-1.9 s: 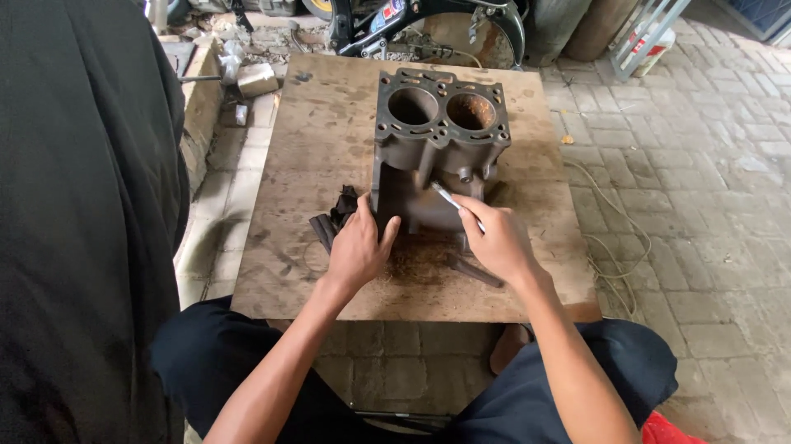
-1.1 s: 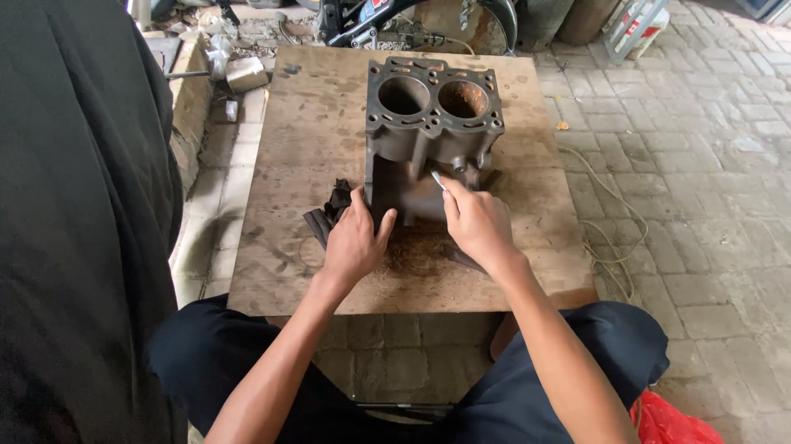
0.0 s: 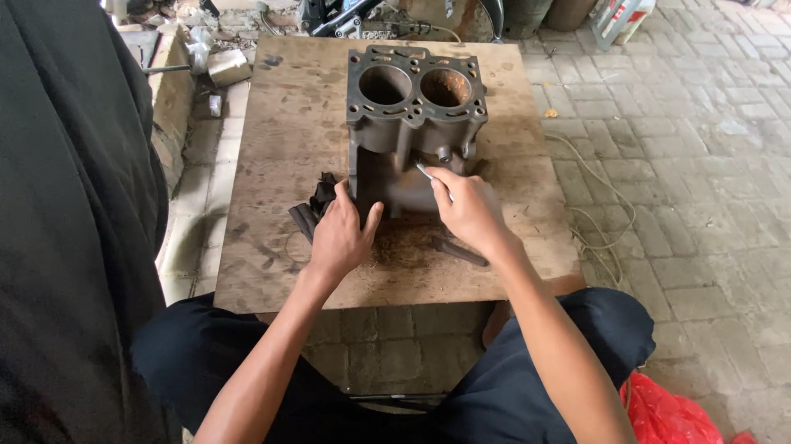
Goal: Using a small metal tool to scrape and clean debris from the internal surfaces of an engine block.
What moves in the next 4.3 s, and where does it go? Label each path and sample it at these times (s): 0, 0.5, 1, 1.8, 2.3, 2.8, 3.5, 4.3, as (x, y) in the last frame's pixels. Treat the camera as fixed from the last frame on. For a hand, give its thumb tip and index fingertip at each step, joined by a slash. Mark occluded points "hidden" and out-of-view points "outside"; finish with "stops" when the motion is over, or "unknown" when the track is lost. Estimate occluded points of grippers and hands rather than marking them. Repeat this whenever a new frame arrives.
right hand: (436, 185)/(425, 177) (422, 194)/(417, 178) (427, 190)/(418, 172) (424, 194)/(418, 177) (447, 182)/(433, 167) (439, 186)/(423, 175) (430, 179)/(419, 168) (434, 179)/(427, 173)

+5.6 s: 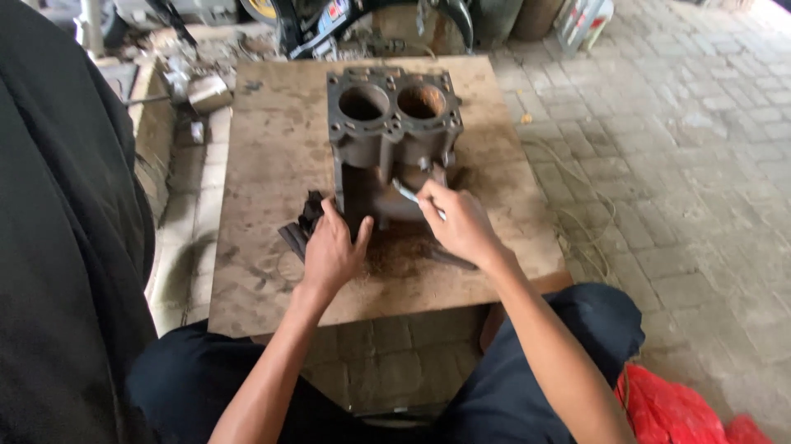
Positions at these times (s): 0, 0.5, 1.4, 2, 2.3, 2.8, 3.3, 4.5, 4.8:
right hand: (422, 204)/(421, 206) (421, 208)/(420, 206) (410, 212)/(410, 205) (410, 224)/(409, 215) (412, 208)/(412, 198) (417, 204)/(417, 194) (428, 207)/(420, 202) (425, 188)/(422, 195) (419, 190)/(421, 198)

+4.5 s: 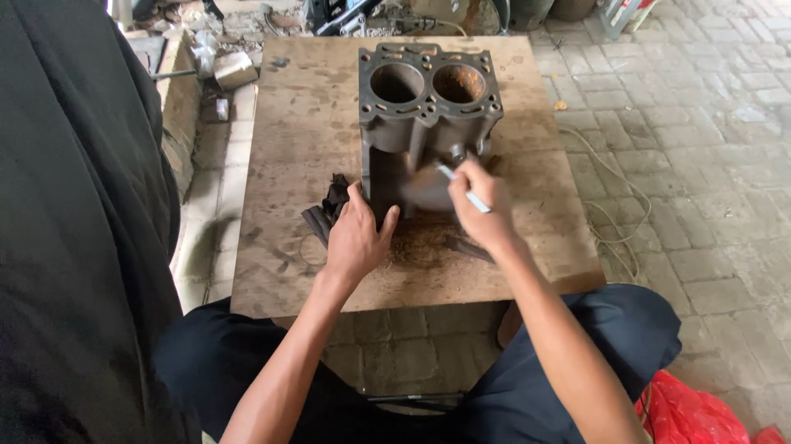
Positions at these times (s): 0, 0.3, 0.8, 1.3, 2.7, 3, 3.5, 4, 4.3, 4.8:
small wire brush with a silver-white handle: (462, 186) (460, 189) (444, 190) (465, 187) (446, 189) (442, 188) (445, 190) (436, 189) (445, 182) (434, 190)
right hand: (456, 178)/(452, 185) (449, 179)/(450, 188) (435, 180)/(439, 188) (460, 182)/(459, 194) (437, 174)/(436, 176) (434, 174)/(436, 180) (435, 181)/(432, 195) (427, 178)/(432, 183) (434, 170)/(438, 186) (427, 177)/(433, 180)

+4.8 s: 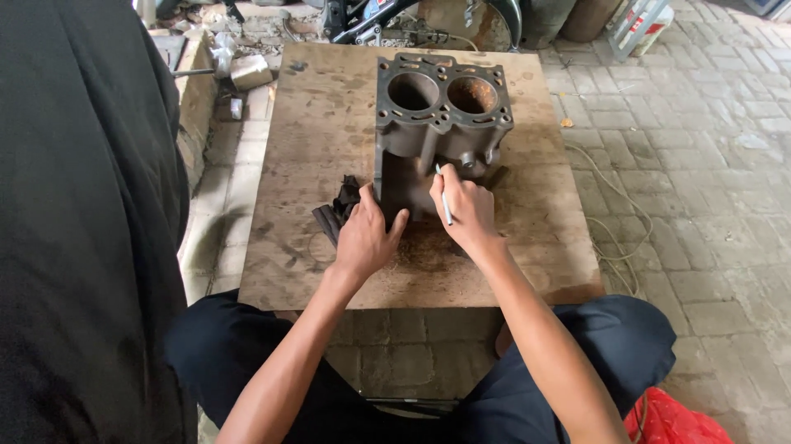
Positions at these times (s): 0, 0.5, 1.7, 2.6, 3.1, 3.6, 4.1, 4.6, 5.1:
small wire brush with a silver-white handle: (444, 195) (453, 190) (444, 191) (440, 195) (455, 195) (456, 200) (452, 200) (451, 202) (466, 198)
right hand: (438, 181)/(443, 185) (443, 178)/(444, 191) (438, 175)/(445, 181) (435, 177)/(441, 187) (445, 186)/(448, 206) (446, 185)/(452, 203) (440, 188)/(447, 202) (440, 191)/(445, 202) (455, 186)/(459, 200)

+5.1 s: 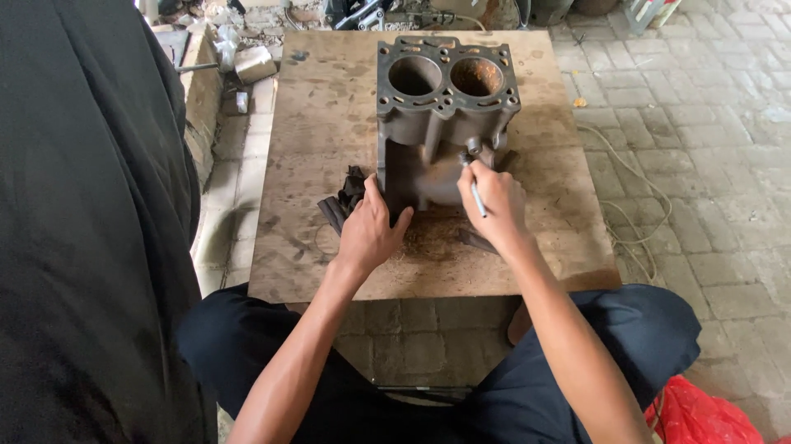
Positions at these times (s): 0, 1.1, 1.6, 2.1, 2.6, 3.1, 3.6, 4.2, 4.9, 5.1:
small wire brush with a silver-white handle: (473, 186) (480, 184) (462, 190) (450, 195) (463, 188) (479, 182) (460, 186) (456, 188) (493, 181) (492, 185)
right hand: (462, 174)/(466, 188) (466, 175)/(467, 190) (447, 179)/(449, 193) (438, 184)/(443, 197) (451, 176)/(455, 189) (473, 171)/(476, 189) (449, 173)/(452, 187) (442, 174)/(448, 189) (476, 172)/(483, 176) (472, 176)/(477, 172)

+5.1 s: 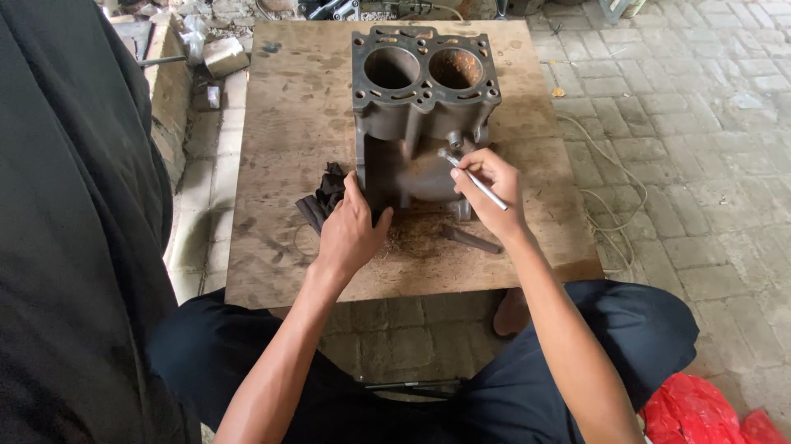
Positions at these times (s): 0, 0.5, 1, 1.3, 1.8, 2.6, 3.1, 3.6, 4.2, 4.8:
small wire brush with a silver-white handle: (473, 180) (446, 177) (445, 179) (450, 177) (440, 180) (440, 179) (447, 176) (436, 177) (438, 175) (430, 181)
right hand: (453, 171)/(458, 167) (434, 161)/(435, 153) (431, 166)/(434, 169) (439, 165)/(438, 168) (431, 169)/(436, 175) (429, 166)/(433, 174) (432, 161)/(436, 173) (424, 165)/(433, 175) stops

